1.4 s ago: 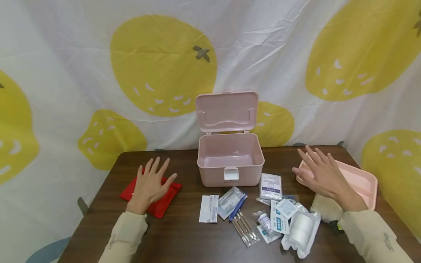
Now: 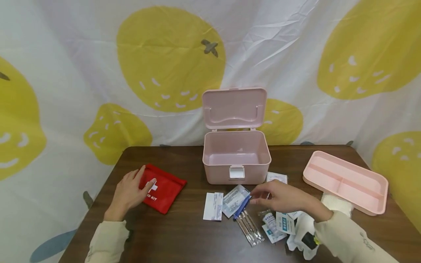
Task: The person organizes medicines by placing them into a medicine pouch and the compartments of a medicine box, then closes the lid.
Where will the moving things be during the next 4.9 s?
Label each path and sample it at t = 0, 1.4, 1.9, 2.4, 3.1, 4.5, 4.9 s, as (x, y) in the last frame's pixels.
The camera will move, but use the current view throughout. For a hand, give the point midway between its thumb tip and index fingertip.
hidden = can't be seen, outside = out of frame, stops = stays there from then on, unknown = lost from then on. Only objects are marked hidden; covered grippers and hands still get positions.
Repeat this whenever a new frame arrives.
red first aid pouch: (160, 190) (158, 189) (158, 189) (165, 189) (169, 190) (174, 197) (174, 199)
left hand: (155, 171) (141, 173) (140, 176) (147, 178) (152, 186) (157, 197) (156, 183)
right hand: (251, 197) (193, 191) (192, 190) (191, 188) (197, 185) (202, 193) (203, 194)

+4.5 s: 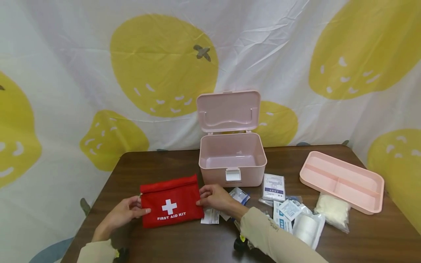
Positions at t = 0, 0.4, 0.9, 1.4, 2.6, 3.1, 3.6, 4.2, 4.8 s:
flat white bandage packet: (210, 214) (210, 214) (210, 214) (210, 214) (210, 214) (210, 214) (210, 214) (210, 214) (209, 201)
left hand: (155, 202) (153, 188) (157, 190) (157, 191) (165, 200) (169, 199) stops
right hand: (199, 196) (200, 197) (202, 197) (204, 190) (186, 205) (188, 214) (190, 206) (208, 192) (215, 197)

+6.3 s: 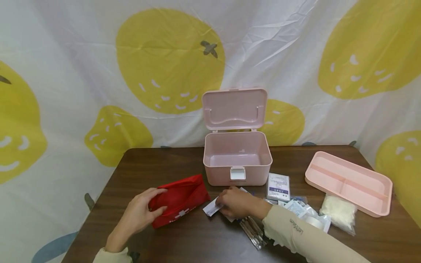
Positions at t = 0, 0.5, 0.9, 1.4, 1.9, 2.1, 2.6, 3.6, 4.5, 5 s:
flat white bandage packet: (214, 207) (216, 212) (217, 211) (219, 211) (219, 208) (220, 207) (213, 197) (193, 182) (178, 192) (180, 196)
right hand: (222, 204) (222, 202) (220, 200) (223, 204) (224, 201) (223, 200) (216, 193) (200, 181) (188, 185) (188, 190)

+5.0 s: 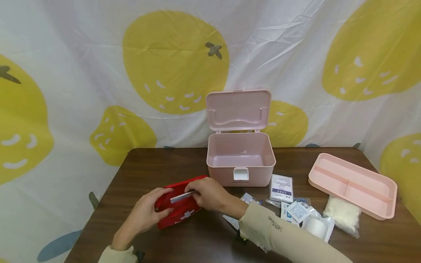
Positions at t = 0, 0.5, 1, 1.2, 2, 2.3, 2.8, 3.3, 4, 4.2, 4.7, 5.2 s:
blue plastic tweezers: (252, 218) (252, 218) (252, 218) (252, 218) (252, 218) (252, 218) (252, 218) (251, 218) (249, 223) (249, 224) (241, 216) (218, 203)
right hand: (192, 190) (191, 191) (191, 191) (193, 192) (214, 182) (225, 187) (238, 196) (253, 198) (255, 208) (256, 210) (248, 204) (230, 195)

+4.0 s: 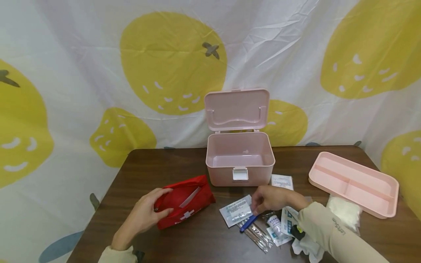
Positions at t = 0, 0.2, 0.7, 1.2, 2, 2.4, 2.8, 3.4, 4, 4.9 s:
blue plastic tweezers: (249, 223) (248, 224) (240, 216) (216, 202) (187, 190) (180, 194) (176, 198) (175, 203) (177, 206) (180, 207)
right hand: (255, 208) (255, 210) (248, 204) (229, 194) (202, 184) (194, 187) (191, 191) (188, 195) (186, 198) (188, 200)

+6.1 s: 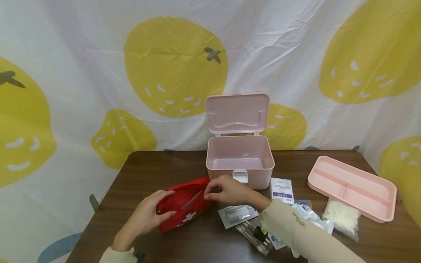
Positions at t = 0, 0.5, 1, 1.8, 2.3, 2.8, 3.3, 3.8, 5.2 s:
silvery white printed wipe sachet: (237, 214) (237, 214) (237, 213) (241, 210) (240, 211) (239, 210) (239, 210) (234, 206) (207, 187)
right hand: (208, 195) (230, 199) (238, 202) (243, 203) (243, 203) (242, 202) (242, 201) (239, 198) (215, 179)

